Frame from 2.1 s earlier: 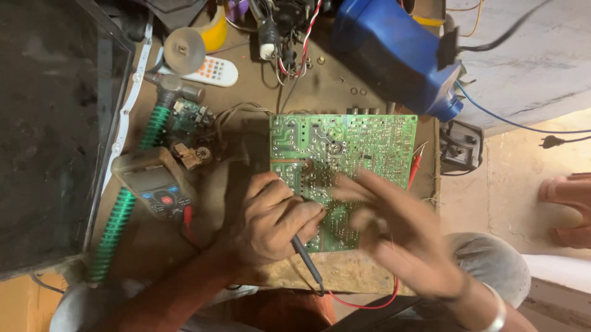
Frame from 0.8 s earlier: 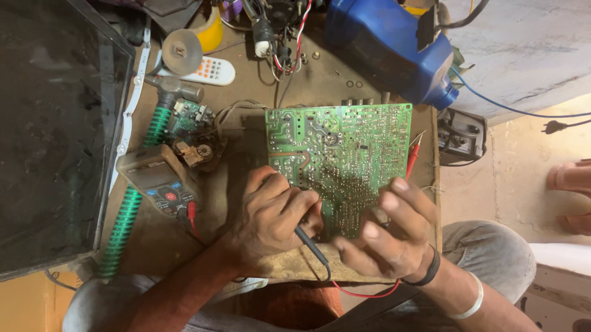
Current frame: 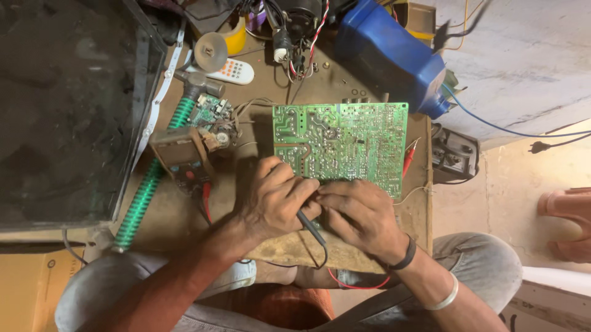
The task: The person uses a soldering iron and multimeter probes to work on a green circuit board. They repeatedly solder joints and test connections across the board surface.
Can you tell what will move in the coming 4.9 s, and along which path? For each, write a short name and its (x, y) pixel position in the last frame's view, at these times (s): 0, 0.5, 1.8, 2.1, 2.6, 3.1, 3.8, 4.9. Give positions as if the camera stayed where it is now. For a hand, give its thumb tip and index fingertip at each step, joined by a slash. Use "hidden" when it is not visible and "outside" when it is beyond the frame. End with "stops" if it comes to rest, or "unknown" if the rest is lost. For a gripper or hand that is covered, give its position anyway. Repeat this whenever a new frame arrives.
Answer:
black multimeter probe: (303, 219) (305, 223) (310, 233) (308, 235) (314, 237) (317, 245) (313, 240) (307, 236)
left hand: (314, 194)/(312, 185) (316, 191)/(311, 193) (314, 206)/(319, 199) (315, 207)/(318, 202) (313, 210)/(311, 209) (309, 216)/(310, 217) (312, 207)/(304, 214) (322, 214)/(330, 195)
right hand: (328, 207)/(325, 198) (354, 192)/(357, 179) (331, 207)/(331, 196) (331, 212)/(331, 201) (337, 217)/(329, 203) (330, 216)/(329, 198) (326, 223)/(328, 206) (334, 221)/(340, 215)

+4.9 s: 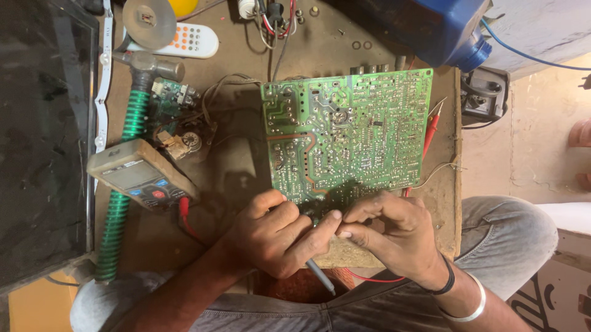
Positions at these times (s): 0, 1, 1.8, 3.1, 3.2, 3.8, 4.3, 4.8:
black multimeter probe: (312, 266) (316, 258) (316, 255) (315, 255) (316, 254) (314, 258) (311, 254) (311, 252)
small orange electronic component: (340, 225) (339, 218) hidden hidden hidden hidden (445, 131) (440, 126)
left hand: (328, 231)/(336, 208) (324, 221)/(331, 204) (336, 222)/(324, 208) (335, 222)/(322, 209) (335, 221)/(323, 208) (331, 220)/(325, 204) stops
right hand: (344, 229)/(351, 221) (346, 224)/(353, 212) (378, 141)/(379, 122) (380, 149)/(379, 137) (382, 149)/(385, 138) (451, 132)/(455, 128) (470, 126)/(475, 119) (459, 133)/(465, 114)

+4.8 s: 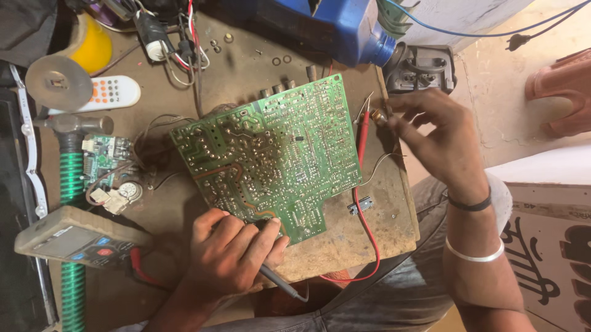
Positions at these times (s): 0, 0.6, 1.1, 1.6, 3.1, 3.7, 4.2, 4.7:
black multimeter probe: (267, 272) (265, 271) (266, 270) (265, 270) (262, 273) (262, 275) (250, 292) (206, 271)
small orange electronic component: (379, 117) (370, 130) stops
left hand: (284, 236)/(274, 219) (282, 237)/(272, 219) (283, 236)/(274, 219) (281, 235)/(273, 220) (276, 238)/(270, 215) (279, 241)/(264, 221) (278, 263)/(266, 223) (239, 317)/(171, 256)
right hand: (391, 122)/(391, 103) (384, 113)/(386, 97) (352, 132)/(350, 111) (352, 121)/(353, 104) (323, 221)/(313, 200) (309, 228)/(302, 212) (294, 247)/(291, 237) (287, 253)/(276, 242)

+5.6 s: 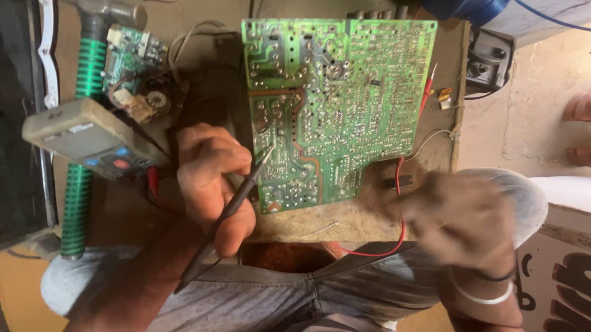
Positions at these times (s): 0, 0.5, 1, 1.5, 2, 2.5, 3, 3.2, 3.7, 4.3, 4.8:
black multimeter probe: (227, 212) (250, 192) (274, 184) (281, 180) (289, 178) (288, 173) (290, 171) (291, 170) (291, 169) (288, 161) (288, 163)
red multimeter probe: (425, 99) (434, 92) (431, 91) (471, 109) (540, 119) (517, 222) (431, 182) (428, 177) (388, 153) (364, 149) (357, 146)
left hand: (231, 254)/(234, 151) (285, 201)/(262, 160) (302, 162)/(291, 153) (301, 164)/(297, 150) (291, 165)/(305, 145) (294, 166)/(305, 147) (290, 169)/(310, 147) (290, 170)/(310, 146) (287, 165)/(310, 145) (288, 171)/(305, 147) (293, 168)/(304, 145)
right hand: (412, 207)/(416, 214) (427, 131)/(423, 110) (420, 125)/(415, 111) (431, 121)/(436, 125) (529, 111)/(536, 115) (481, 216)/(510, 196) (400, 199)/(427, 186) (389, 187)/(432, 172) (395, 173)/(385, 139) (379, 170)/(369, 140) (375, 169)/(366, 138)

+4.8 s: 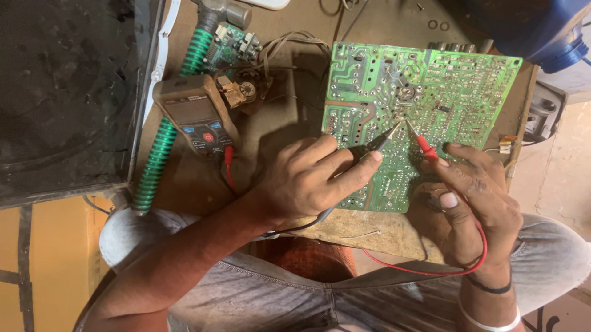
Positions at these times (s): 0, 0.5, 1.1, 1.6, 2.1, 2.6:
red multimeter probe: (438, 163) (444, 170) (439, 173) (439, 171) (470, 176) (478, 180)
right hand: (442, 190)/(438, 160) (453, 194)/(443, 164) (442, 196)/(436, 168) (440, 196)/(435, 169) (470, 195)/(467, 168) (477, 192)/(472, 166)

